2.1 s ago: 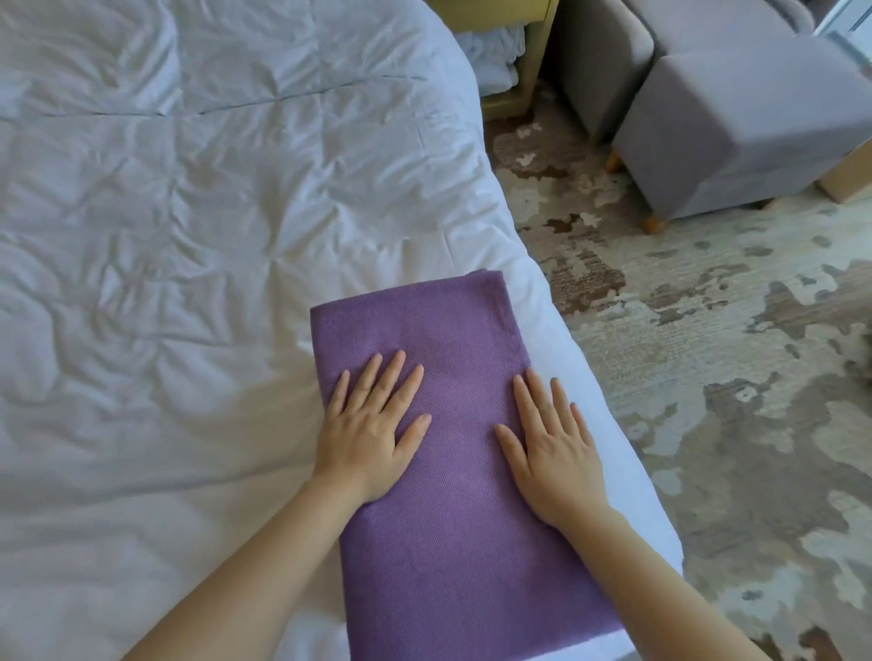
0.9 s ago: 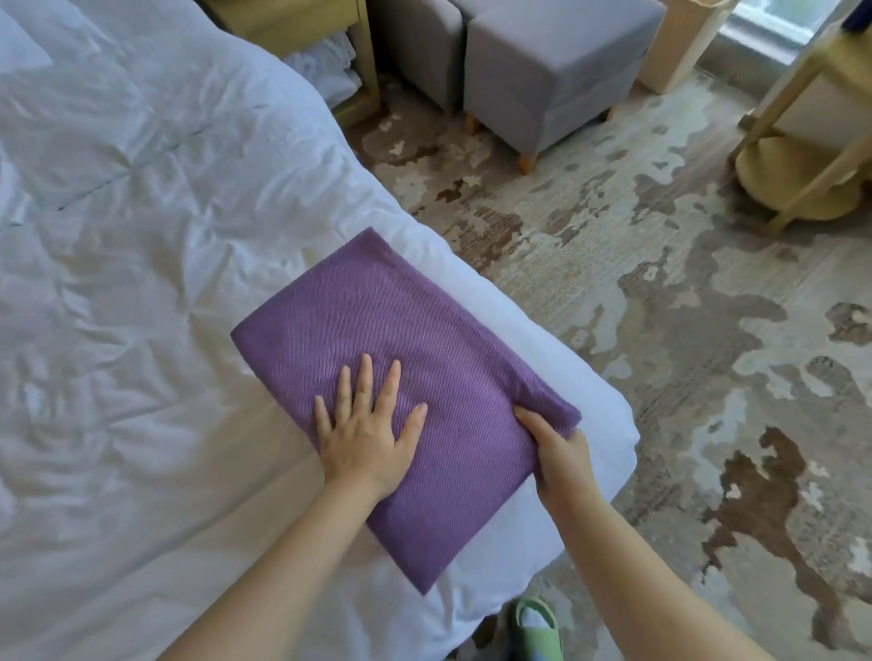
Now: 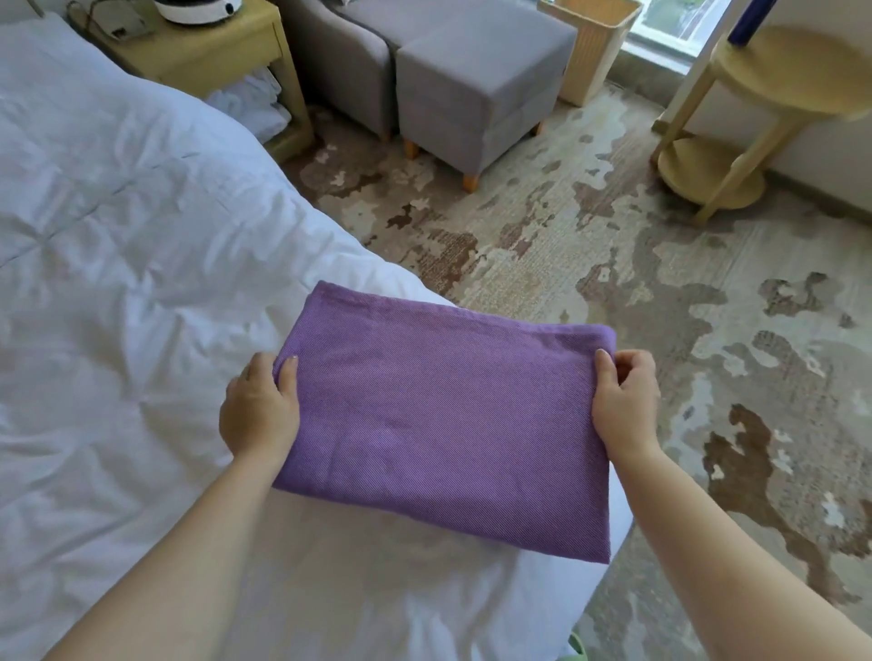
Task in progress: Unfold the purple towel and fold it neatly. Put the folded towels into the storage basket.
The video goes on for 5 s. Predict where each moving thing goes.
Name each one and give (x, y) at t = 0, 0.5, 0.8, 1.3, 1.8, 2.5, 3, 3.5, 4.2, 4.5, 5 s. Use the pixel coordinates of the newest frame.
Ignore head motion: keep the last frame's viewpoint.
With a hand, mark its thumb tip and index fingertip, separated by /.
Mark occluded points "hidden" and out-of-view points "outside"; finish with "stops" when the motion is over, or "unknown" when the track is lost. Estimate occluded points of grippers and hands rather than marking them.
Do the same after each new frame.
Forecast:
stack of folded towels, purple on top: (450, 420) (442, 421) (436, 426) (431, 428) (437, 426) (704, 348) outside outside outside outside outside
left hand: (288, 359)/(272, 378) (398, 366)/(395, 318) (351, 363)/(343, 324) (316, 362)/(313, 335) (316, 372)/(343, 396) (535, 239)/(536, 281) outside/(864, 111) outside/(835, 11) outside outside outside
right hand: (603, 353)/(607, 364) (500, 391)/(520, 349) (519, 391)/(550, 359) (544, 420)/(568, 389) (563, 420)/(551, 439) outside/(865, 403) outside outside outside outside outside

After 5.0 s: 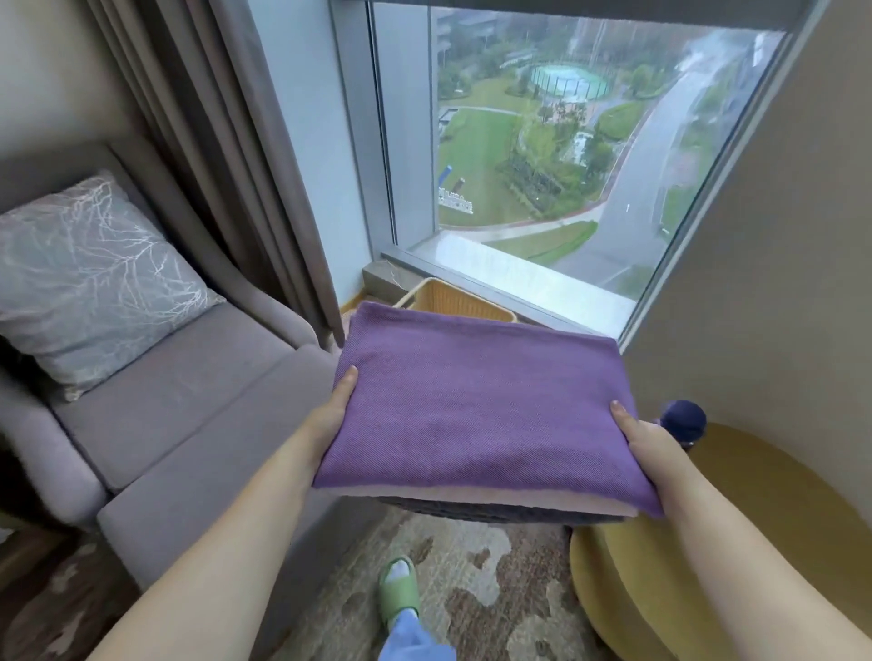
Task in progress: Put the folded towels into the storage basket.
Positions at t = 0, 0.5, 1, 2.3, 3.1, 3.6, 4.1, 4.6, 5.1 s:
stack of folded towels, purple on top: (488, 409) (457, 268) (480, 221) (450, 308) (453, 351) (451, 365) stops
left hand: (362, 365)/(378, 392) (371, 221)/(376, 259) (415, 180)/(416, 209) (418, 288)/(416, 295) (429, 332)/(426, 333) (427, 345)/(423, 345) (424, 340)/(419, 325) (413, 349)/(439, 324) (414, 354)/(437, 328)
right hand: (611, 396)/(599, 423) (539, 267)/(533, 291) (547, 201)/(548, 238) (473, 314)/(480, 320) (467, 353)/(473, 358) (464, 367)/(473, 373) (470, 364)/(489, 364) (464, 377)/(485, 348) (467, 383)/(484, 353)

